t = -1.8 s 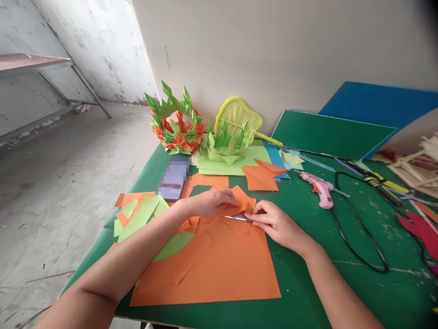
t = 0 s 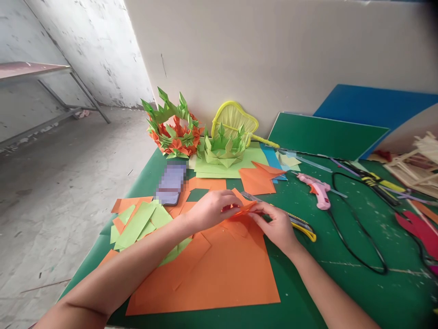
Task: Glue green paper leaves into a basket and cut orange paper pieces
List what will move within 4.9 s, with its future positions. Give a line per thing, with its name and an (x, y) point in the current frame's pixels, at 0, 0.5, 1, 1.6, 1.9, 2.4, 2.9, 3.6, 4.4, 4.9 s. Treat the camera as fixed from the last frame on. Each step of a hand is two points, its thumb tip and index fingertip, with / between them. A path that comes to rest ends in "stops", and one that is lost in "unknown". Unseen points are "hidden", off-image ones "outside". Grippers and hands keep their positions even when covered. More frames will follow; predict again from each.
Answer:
orange paper piece: (242, 210) (256, 178) stops
orange paper piece: (238, 225) (238, 225) (234, 211) (234, 213) (235, 213) (234, 213) (233, 214) (245, 225) (252, 216) (246, 221)
left hand: (239, 207)/(241, 209) (214, 250)/(214, 242) (222, 208)/(212, 193) (226, 215)/(231, 192) (224, 214)/(233, 192) (226, 216)/(232, 190) (229, 214)/(230, 183) (234, 206)/(241, 183) (241, 200)/(235, 201) (239, 197)/(229, 204)
right hand: (253, 212)/(251, 213) (264, 203)/(260, 190) (247, 217)/(247, 200) (246, 218)/(248, 201) (245, 219)/(248, 204) (246, 214)/(245, 198) (243, 222)/(236, 205) (252, 212)/(248, 200) (264, 203)/(259, 195) (247, 223)/(238, 207)

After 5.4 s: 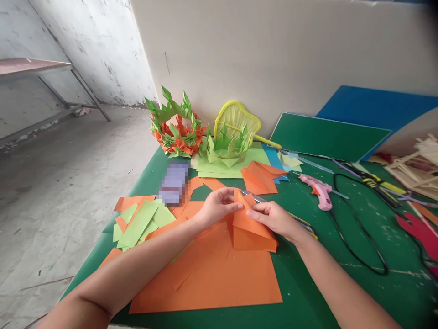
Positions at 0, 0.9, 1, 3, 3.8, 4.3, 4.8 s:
left hand: (246, 205)/(242, 193) (244, 206)/(235, 202) (244, 206)/(236, 204) unknown
right hand: (248, 211)/(250, 222) (247, 212)/(241, 208) (247, 212)/(241, 210) (244, 213)/(234, 204) (247, 211)/(238, 195) (251, 201)/(250, 204) (253, 201)/(250, 202)

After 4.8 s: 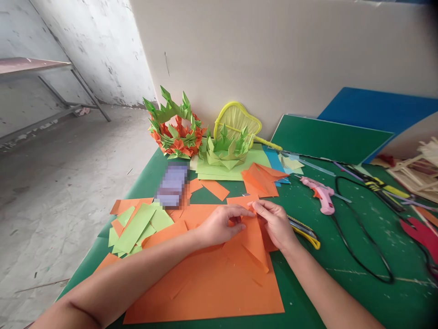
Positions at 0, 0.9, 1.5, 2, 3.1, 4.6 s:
orange paper piece: (253, 236) (251, 236) (237, 230) (237, 231) (235, 228) (240, 226)
left hand: (243, 226)/(257, 217) (242, 226)/(258, 218) (233, 210)/(238, 206) (235, 213)/(236, 211) (228, 229)/(239, 201) (234, 209)/(240, 204)
right hand: (254, 204)/(250, 205) (257, 203)/(253, 205) (244, 217)/(234, 214) (241, 221)/(238, 225) (240, 223)/(235, 211) (255, 240)/(262, 246)

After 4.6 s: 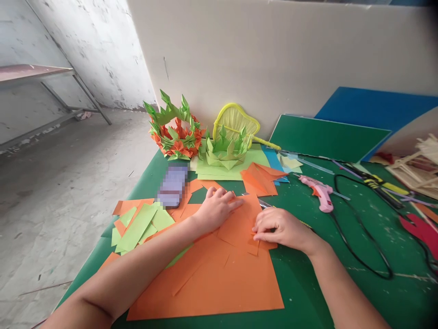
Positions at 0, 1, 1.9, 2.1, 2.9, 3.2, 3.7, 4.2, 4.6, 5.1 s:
orange paper piece: (240, 225) (235, 206) (233, 224) (233, 223) (233, 212) (236, 212) (237, 210) stops
left hand: (233, 208)/(239, 203) (221, 185)/(223, 190) (228, 203)/(234, 208) (229, 208)/(237, 213) (232, 201)/(235, 206) (231, 218)/(237, 211) (233, 216)/(238, 220) stops
right hand: (254, 238)/(261, 243) (253, 221)/(262, 227) (253, 225)/(238, 228) (249, 231)/(239, 230) (242, 217)/(247, 219) (242, 215)/(246, 217) (247, 213)/(244, 211) (247, 214)/(246, 215) (257, 219)/(249, 224) (256, 222)/(247, 227)

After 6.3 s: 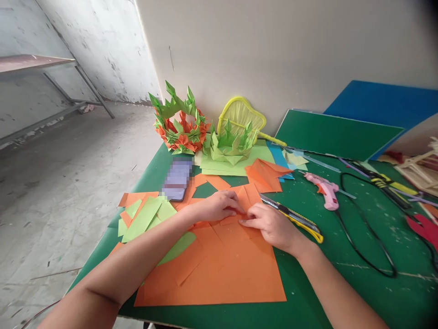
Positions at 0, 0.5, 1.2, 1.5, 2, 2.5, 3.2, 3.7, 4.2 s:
yellow utility knife: (290, 217) (284, 212) (278, 210) (279, 216) (277, 215) (275, 217) (260, 221) (249, 224) (281, 200)
orange paper piece: (240, 202) (243, 204) (246, 208) (246, 205) (244, 206) stops
left hand: (238, 212)/(242, 216) (241, 226)/(243, 213) (241, 224)/(244, 214) (241, 225)/(243, 217) (239, 208)/(250, 211) (239, 208)/(249, 210) (240, 208)/(249, 213) (240, 208)/(249, 214) (239, 211)/(249, 208)
right hand: (253, 220)/(239, 224) (279, 211)/(270, 201) (279, 214)/(271, 206) (274, 217)/(263, 210) (269, 215)/(259, 210) (273, 217)/(261, 214) (260, 221)/(249, 219) (250, 225)/(240, 224) (279, 203)/(270, 195)

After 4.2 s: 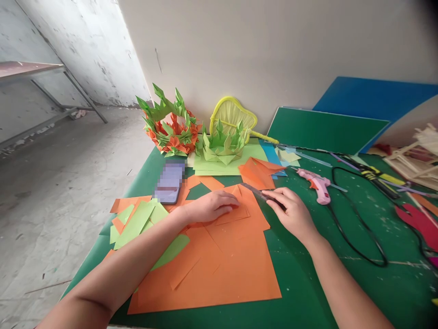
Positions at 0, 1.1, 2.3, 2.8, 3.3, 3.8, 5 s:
yellow utility knife: (270, 198) (285, 210) stops
orange paper piece: (234, 207) (232, 207) (249, 169) stops
orange paper rectangle: (253, 218) (253, 218) (237, 211) (236, 213) (236, 213) (249, 189) (241, 220)
left hand: (231, 211)/(242, 207) (212, 234)/(219, 228) (225, 206)/(234, 188) (218, 206)/(231, 185) (222, 191)/(225, 184) (220, 185)/(230, 219) (237, 202)/(234, 195)
right hand: (271, 201)/(262, 194) (244, 215)/(241, 214) (252, 221)/(246, 208) (253, 233)/(247, 225) (256, 233)/(251, 234) (279, 205)/(277, 205) (252, 207)/(247, 197)

